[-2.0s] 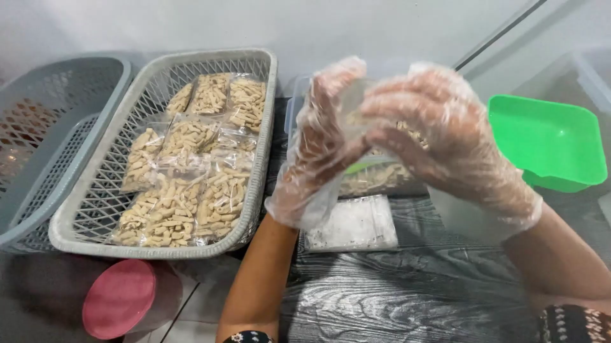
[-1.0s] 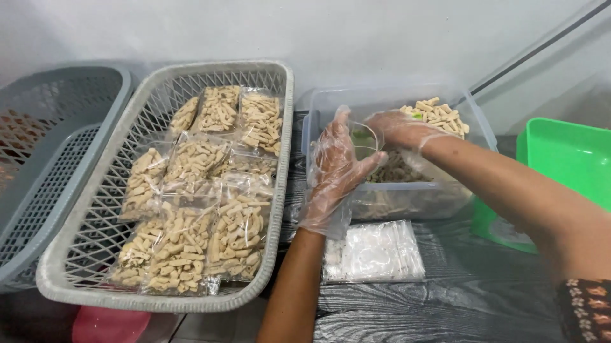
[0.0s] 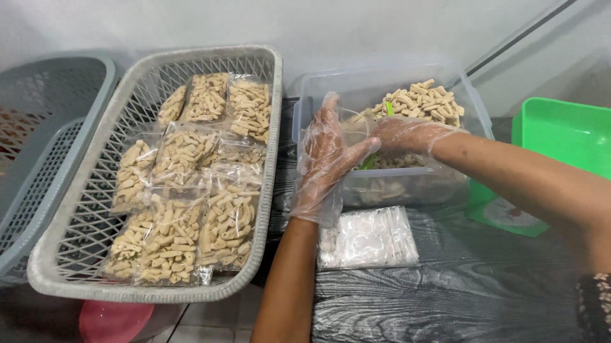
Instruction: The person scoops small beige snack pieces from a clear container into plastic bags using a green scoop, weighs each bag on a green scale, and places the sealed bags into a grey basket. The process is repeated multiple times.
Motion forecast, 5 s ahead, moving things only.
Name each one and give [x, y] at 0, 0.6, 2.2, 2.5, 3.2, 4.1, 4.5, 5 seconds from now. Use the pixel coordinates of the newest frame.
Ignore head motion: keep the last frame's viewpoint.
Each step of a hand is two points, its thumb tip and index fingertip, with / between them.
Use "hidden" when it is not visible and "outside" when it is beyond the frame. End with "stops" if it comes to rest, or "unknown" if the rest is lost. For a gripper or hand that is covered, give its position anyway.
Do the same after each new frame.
green plastic scoop: [378, 139] [425, 137] [392, 71] [431, 69] [398, 113] [376, 132] [400, 151] [437, 110]
left hand: [381, 142]/[336, 94] [380, 145]/[341, 97] [341, 131]/[353, 109] [372, 141]/[334, 100] [357, 137]/[334, 105] [365, 138]/[338, 102] stops
right hand: [382, 155]/[378, 148] [421, 146]/[416, 138] [382, 84]/[410, 86] [440, 73]/[443, 82] [400, 112]/[393, 117] [369, 135]/[363, 135] [395, 164]/[393, 164] [432, 128]/[433, 112]

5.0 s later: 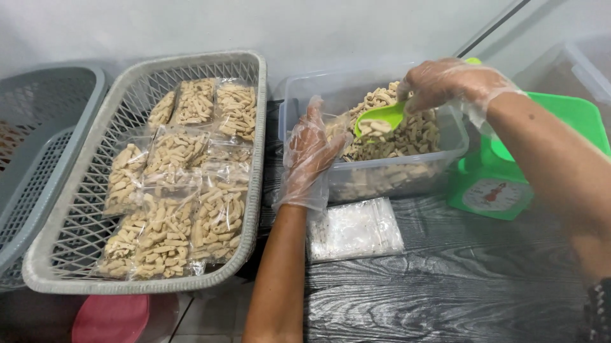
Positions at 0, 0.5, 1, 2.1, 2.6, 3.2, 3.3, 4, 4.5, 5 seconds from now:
small clear plastic snack bag: [333, 131] [333, 127] [329, 126] [325, 123] [328, 123] [330, 125] [330, 123] [330, 119] [333, 119] [334, 125]
green plastic scoop: [411, 103] [380, 78] [381, 73] [355, 138] [386, 135] [406, 66] [395, 60] [398, 78] [371, 158] [371, 158]
right hand: [407, 119]/[408, 105] [367, 87]/[383, 92] [389, 75]/[379, 74] [357, 147]/[359, 147] [387, 151]/[387, 147] [416, 66]/[404, 73] [401, 61]/[403, 72] [406, 77]/[407, 87] [374, 123]/[371, 121] [327, 130]/[334, 117]

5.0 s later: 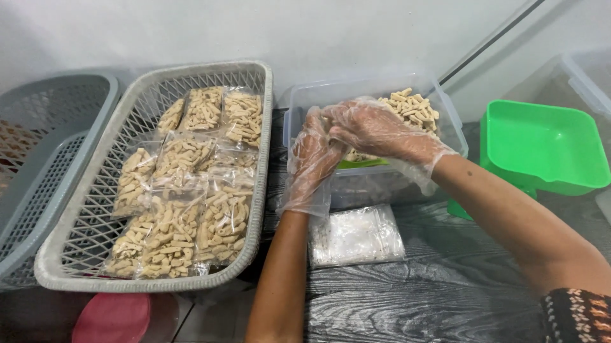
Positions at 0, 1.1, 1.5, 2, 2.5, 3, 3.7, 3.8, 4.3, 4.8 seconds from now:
small clear plastic snack bag: [336, 131] [347, 121] [343, 120] [327, 128] [329, 129] stops
green plastic scoop: [368, 163] [368, 163] [368, 163] [368, 163] [357, 159] [362, 144] [373, 162] [371, 158] [376, 156] [387, 146]
left hand: [346, 133]/[321, 112] [364, 147]/[320, 97] [366, 151]/[322, 94] [350, 127]/[320, 106] [352, 128]/[317, 104] [353, 130]/[317, 104] [356, 133]/[320, 107] stops
right hand: [330, 137]/[337, 124] [353, 90]/[368, 95] [357, 88]/[359, 93] [338, 75]/[340, 82] [369, 170]/[357, 160] [370, 150]/[366, 148] [384, 160]/[381, 161] [382, 157]/[378, 156] [382, 153]/[374, 153] [396, 148]/[394, 140]

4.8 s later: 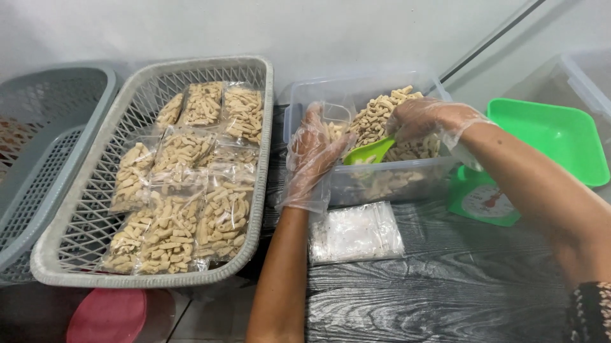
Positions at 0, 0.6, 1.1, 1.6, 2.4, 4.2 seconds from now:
small clear plastic snack bag: [334, 129] [336, 128] [337, 126] [337, 122] [344, 127] [562, 92]
green plastic scoop: [391, 142] [401, 66] [399, 71] [374, 176] stops
left hand: [360, 131]/[327, 103] [354, 133]/[320, 102] [357, 133]/[324, 104] [361, 130]/[325, 103] [376, 143]/[351, 106] [447, 187]/[442, 153]
right hand: [398, 145]/[396, 137] [422, 63]/[433, 74] [412, 75]/[414, 76] [369, 112]/[367, 107] [352, 107]/[352, 98] outside

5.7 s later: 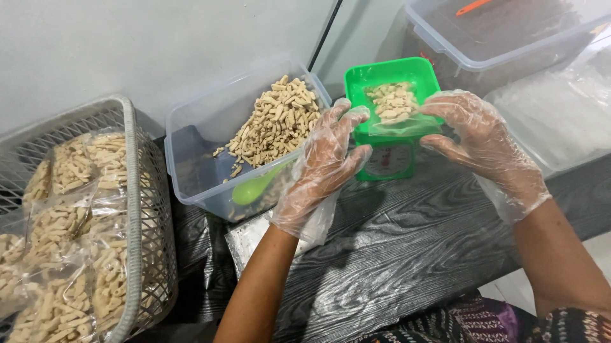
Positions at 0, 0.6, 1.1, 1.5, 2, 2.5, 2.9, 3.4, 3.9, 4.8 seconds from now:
small clear plastic snack bag: [393, 104] [393, 104] [394, 100] [368, 80] [284, 239] [285, 258] [290, 255] stops
left hand: [365, 147]/[363, 114] [372, 142]/[375, 121] [365, 114]/[370, 115] [323, 69]/[331, 66] [274, 216]/[281, 204] [272, 220]/[276, 216] [272, 222]/[277, 223] [267, 221]/[276, 226] stops
right hand: [419, 138]/[423, 109] [416, 136]/[418, 115] [414, 106]/[421, 111] [377, 40]/[382, 43] [276, 198]/[277, 195] [288, 217]/[291, 218] [289, 216]/[294, 217] stops

